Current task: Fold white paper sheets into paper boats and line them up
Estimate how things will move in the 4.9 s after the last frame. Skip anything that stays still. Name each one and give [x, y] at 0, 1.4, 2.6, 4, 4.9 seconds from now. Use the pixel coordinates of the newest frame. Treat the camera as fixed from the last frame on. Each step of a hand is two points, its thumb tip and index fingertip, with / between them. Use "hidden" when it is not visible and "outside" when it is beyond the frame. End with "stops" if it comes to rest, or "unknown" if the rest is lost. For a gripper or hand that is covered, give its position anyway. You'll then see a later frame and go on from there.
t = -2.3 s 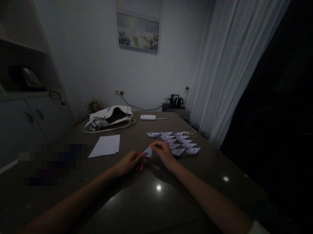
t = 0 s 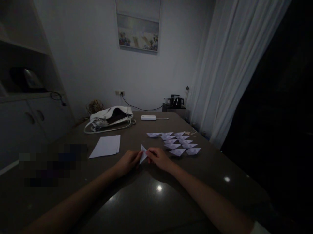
folded white paper boat: [143, 155] [142, 161] [144, 153] [145, 151] [145, 156]
left hand: [145, 153]/[143, 163] [145, 151]/[138, 163] [148, 158]/[144, 170] [146, 151]/[148, 150] [148, 160]/[149, 155]
right hand: [145, 152]/[148, 160] [142, 157]/[147, 165] [145, 151]/[149, 159] [145, 156]/[148, 160] [145, 155]/[146, 152]

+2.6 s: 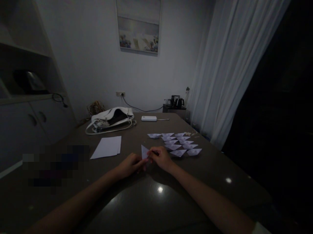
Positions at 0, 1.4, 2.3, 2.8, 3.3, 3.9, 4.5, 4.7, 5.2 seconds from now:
left hand: [149, 159]/[144, 171] [147, 152]/[149, 151] [148, 161]/[150, 156] [149, 159]/[150, 155] [148, 158]/[150, 155] [148, 156]/[149, 155] [147, 154]/[149, 153] [147, 153]/[149, 153] [146, 151]/[148, 150]
right hand: [146, 152]/[150, 160] [146, 156]/[148, 160] [146, 156]/[147, 153] [146, 155]/[146, 153] [146, 154]/[147, 153] [146, 154]/[146, 152] [148, 154]/[148, 150] [148, 152]/[147, 150] [148, 151]/[145, 149]

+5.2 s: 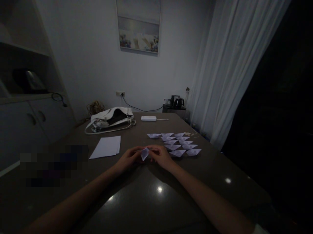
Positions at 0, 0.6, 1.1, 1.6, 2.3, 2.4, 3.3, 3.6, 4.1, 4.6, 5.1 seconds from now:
left hand: [145, 151]/[147, 150] [143, 151]/[144, 150] [145, 156]/[143, 149] [145, 155]/[143, 150] [145, 152]/[144, 151] [147, 153]/[144, 153] [146, 153]/[144, 155] [145, 152]/[144, 154] [146, 153]/[144, 156] [147, 152]/[144, 156] [145, 151]/[143, 154]
right hand: [147, 151]/[144, 149] [147, 155]/[142, 152] [147, 155]/[142, 150] [144, 157]/[145, 159] [146, 154]/[146, 156] stops

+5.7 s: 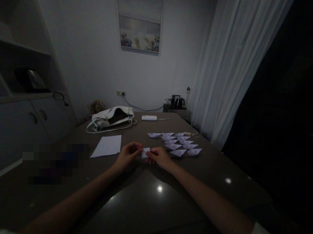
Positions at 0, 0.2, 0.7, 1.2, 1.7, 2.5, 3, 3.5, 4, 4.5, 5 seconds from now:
folded white paper boat: [146, 153] [146, 155] [147, 157] [144, 154] [145, 156] [143, 157] [144, 159] [146, 153] [146, 162] [145, 154] [146, 158]
left hand: [144, 150]/[142, 148] [147, 152]/[144, 155] [147, 154]/[143, 160] [146, 151]/[141, 157] [147, 153]/[144, 161] [146, 151]/[143, 160] [145, 151]/[142, 160] [145, 151]/[144, 157] [146, 155]/[142, 163] [144, 151]/[143, 159] [146, 156]/[141, 167]
right hand: [145, 152]/[146, 158] [144, 154]/[148, 161] [147, 150]/[151, 160] [145, 153]/[148, 163] [141, 162]/[144, 168] [141, 160]/[146, 169] [139, 164]/[142, 174] [142, 159]/[143, 168] [144, 155]/[146, 158] [145, 159]/[146, 165] [147, 153]/[146, 154]

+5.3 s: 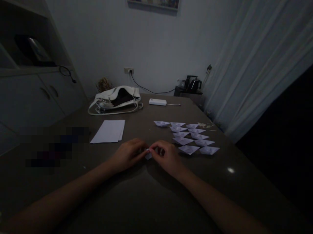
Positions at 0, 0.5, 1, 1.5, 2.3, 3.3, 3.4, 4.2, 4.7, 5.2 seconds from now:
folded white paper boat: [149, 154] [149, 154] [149, 153] [149, 153] [149, 152] [150, 150] [150, 150] [148, 148] [151, 151] [150, 145]
left hand: [148, 152]/[147, 153] [148, 151]/[146, 152] [148, 149]/[146, 149] [147, 150]/[147, 151] [146, 148]/[146, 148] [146, 145]/[145, 146] [146, 146]/[146, 147] [149, 152]/[148, 150] [151, 155]/[149, 157] [150, 151]/[148, 155]
right hand: [151, 149]/[150, 150] [151, 151]/[151, 152] [154, 148]/[154, 150] [149, 151]/[148, 151] [150, 148]/[149, 147] [153, 144]/[152, 144] [152, 144]/[151, 145] [151, 147]/[151, 147] [152, 145]/[153, 149] [149, 148]/[151, 155]

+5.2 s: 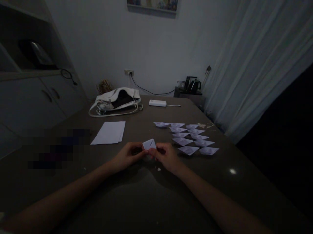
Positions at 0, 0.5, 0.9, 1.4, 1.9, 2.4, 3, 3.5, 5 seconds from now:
folded white paper boat: [149, 146] [146, 147] [147, 151] [148, 153] [148, 150] [150, 144] [149, 148] [150, 144] [149, 147]
left hand: [149, 152]/[148, 156] [147, 146]/[148, 151] [149, 152]/[149, 149] [148, 151]/[148, 151] [145, 145]/[144, 147] [140, 142]/[140, 144] [149, 155]/[146, 150] [146, 146]/[141, 148] [149, 152]/[146, 154]
right hand: [148, 149]/[150, 156] [150, 147]/[149, 157] [149, 150]/[149, 150] [149, 151]/[150, 151] [153, 146]/[153, 147] [161, 138]/[162, 141] [157, 141]/[158, 144] [159, 138]/[161, 141] [150, 147]/[152, 150]

